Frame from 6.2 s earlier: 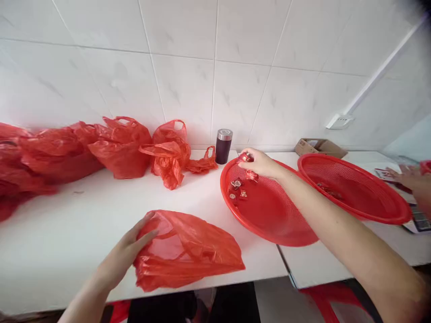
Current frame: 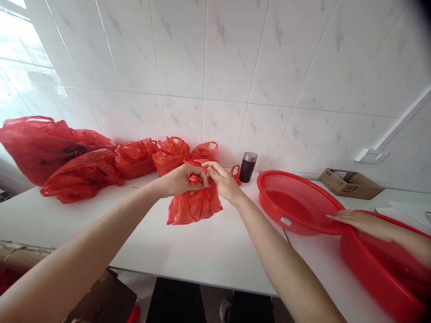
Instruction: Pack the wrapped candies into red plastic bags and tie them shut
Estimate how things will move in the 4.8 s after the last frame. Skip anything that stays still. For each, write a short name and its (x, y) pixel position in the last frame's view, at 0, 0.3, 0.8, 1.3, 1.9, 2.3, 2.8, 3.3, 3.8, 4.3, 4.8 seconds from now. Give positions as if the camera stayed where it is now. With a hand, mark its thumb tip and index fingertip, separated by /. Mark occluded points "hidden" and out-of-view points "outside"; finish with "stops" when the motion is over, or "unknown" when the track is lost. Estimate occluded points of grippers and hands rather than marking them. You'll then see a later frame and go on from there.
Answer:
red plastic bag: (194, 203) (199, 217) (190, 206) (191, 215) (200, 215) (200, 215) (201, 218) (200, 218) (195, 214) (184, 213) outside
left hand: (202, 187)/(204, 189) (197, 185)/(207, 178) (164, 204)/(168, 211) (187, 199)/(184, 198) (189, 205)/(187, 202) (189, 199)/(191, 198) (189, 203)/(194, 202) (192, 203)/(190, 200) (177, 195)/(176, 194) (189, 195)/(189, 198) outside
right hand: (208, 169)/(202, 168) (204, 180)/(201, 184) (219, 186)/(219, 193) (202, 201)/(204, 200) (215, 202)/(215, 203) (210, 203)/(214, 203) (213, 206)/(215, 203) (213, 206)/(218, 209) (220, 196)/(224, 205) (200, 204)/(203, 195) (185, 233)/(187, 233)

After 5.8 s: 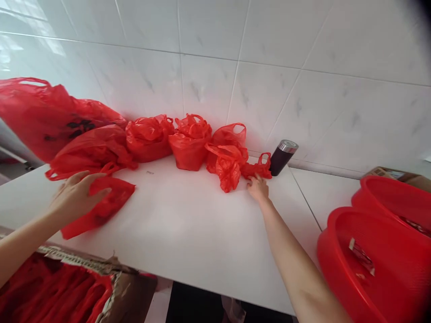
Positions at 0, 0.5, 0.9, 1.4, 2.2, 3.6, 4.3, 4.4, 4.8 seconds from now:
red plastic bag: (256, 170) (255, 229) (240, 226) (275, 227) (285, 216) (250, 234) (239, 262) (251, 270) (237, 246)
red plastic colander basket: (377, 265) (377, 265) (377, 265) (377, 265) (377, 265) (377, 265) (377, 265) (377, 265) outside
left hand: (111, 187)/(110, 177) (248, 225)/(245, 196) (245, 216)/(245, 209) (264, 193)/(256, 188) (290, 224)/(283, 220) (238, 239)/(214, 205) (218, 242)/(216, 222) (227, 249)/(225, 229) (216, 234)/(212, 216)
right hand: (251, 184)/(247, 179) (265, 211)/(261, 208) (295, 208)/(297, 197) (303, 219)/(298, 219) (296, 225)/(292, 219) (277, 204)/(277, 202) (278, 280)/(253, 246) (282, 283)/(258, 246) outside

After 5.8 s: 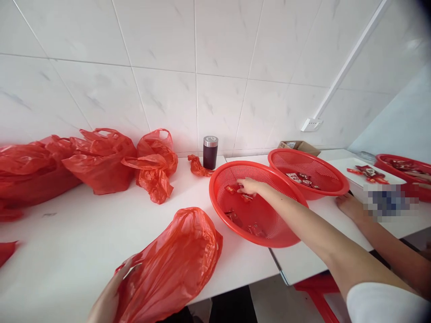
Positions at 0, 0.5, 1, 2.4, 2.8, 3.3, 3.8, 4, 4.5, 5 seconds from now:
red plastic bag: (172, 265) (174, 263) (175, 264) (170, 257) (153, 253) (130, 243) (137, 233) (131, 235) (83, 267) (88, 286)
handful of wrapped candies: (239, 191) (233, 187) (234, 181) (180, 241) (152, 259) hidden hidden hidden hidden hidden
handful of wrapped candies: (248, 226) (248, 226) (248, 226) (230, 190) (173, 250) hidden hidden hidden hidden hidden
left hand: (142, 261)/(145, 254) (144, 257)/(146, 253) (142, 259)/(146, 255) (133, 256)/(140, 251) (107, 253)/(120, 249) (24, 245)/(1, 292) (89, 173)/(61, 190) (66, 165)/(56, 183) (102, 195)/(118, 181) (100, 189)/(108, 208)
right hand: (238, 193)/(237, 186) (249, 189)/(249, 184) (243, 171)/(241, 180) (232, 202)/(226, 195) (177, 234)/(174, 214) (185, 198)/(186, 187) (186, 179)/(185, 167) (177, 174)/(175, 161) (52, 170)/(51, 162) (98, 219)/(95, 205)

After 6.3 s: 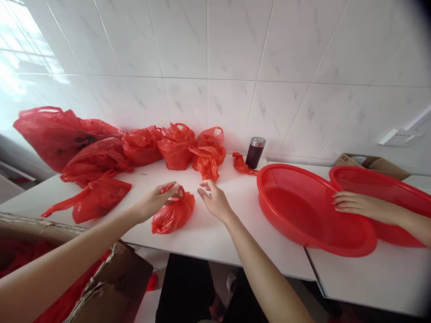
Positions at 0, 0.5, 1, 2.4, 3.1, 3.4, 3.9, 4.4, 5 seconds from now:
red plastic bag: (174, 212) (168, 225) (180, 222) (191, 226) (189, 210) (153, 201) (127, 192) stops
red plastic bag: (242, 165) (242, 165) (242, 165) (242, 165) (242, 165) (239, 160) (231, 169) (230, 190) (215, 205)
left hand: (180, 184)/(181, 197) (167, 221)/(166, 227) (169, 222)/(172, 227) (182, 217)/(175, 226) (191, 203)/(189, 192) (150, 185)/(151, 185) (203, 179)/(202, 170) (215, 187)/(211, 177) (196, 208)/(190, 198)
right hand: (196, 189)/(196, 187) (182, 206)/(182, 206) (193, 202)/(192, 196) (194, 195)/(192, 195) (199, 174)/(196, 171) (238, 166)/(235, 164) (239, 168)/(240, 167) (233, 194)/(235, 192) (209, 205)/(204, 206)

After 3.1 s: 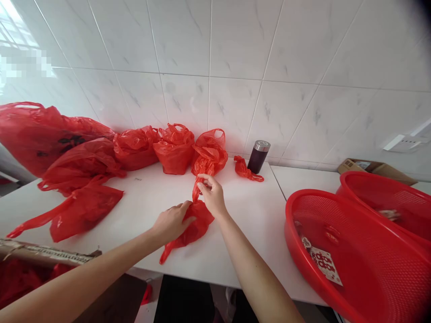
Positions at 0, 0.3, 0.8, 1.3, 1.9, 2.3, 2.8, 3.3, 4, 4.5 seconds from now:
red plastic bag: (190, 223) (149, 211) (119, 202) stops
red plastic bag: (245, 170) (244, 166) (237, 178) (237, 204) (220, 220) (213, 225) (211, 219) (223, 281) (227, 261) (234, 255)
red plastic colander basket: (360, 256) (360, 256) (360, 256) (360, 256) (360, 256) (360, 256) (360, 256) (385, 267) (315, 225) (315, 225)
handful of wrapped candies: (321, 262) (321, 262) (321, 262) (321, 262) (321, 262) (321, 262) (321, 262) (321, 262) (280, 212) (277, 206)
left hand: (193, 216)/(190, 202) (146, 194)/(147, 193) (208, 190)/(204, 177) (221, 199)/(216, 186) (199, 221)/(191, 209) (184, 241)/(182, 216) (187, 219)/(193, 211) (195, 255)/(201, 238) (203, 239)/(205, 217) (210, 235)/(210, 214)
right hand: (202, 182)/(198, 178) (243, 171)/(240, 169) (247, 176)/(247, 174) (242, 207)/(243, 204) (214, 220)/(207, 220) (235, 226)/(230, 219) (226, 242)/(215, 223) (339, 312)/(320, 272) (280, 220)/(273, 201) (282, 215)/(270, 203)

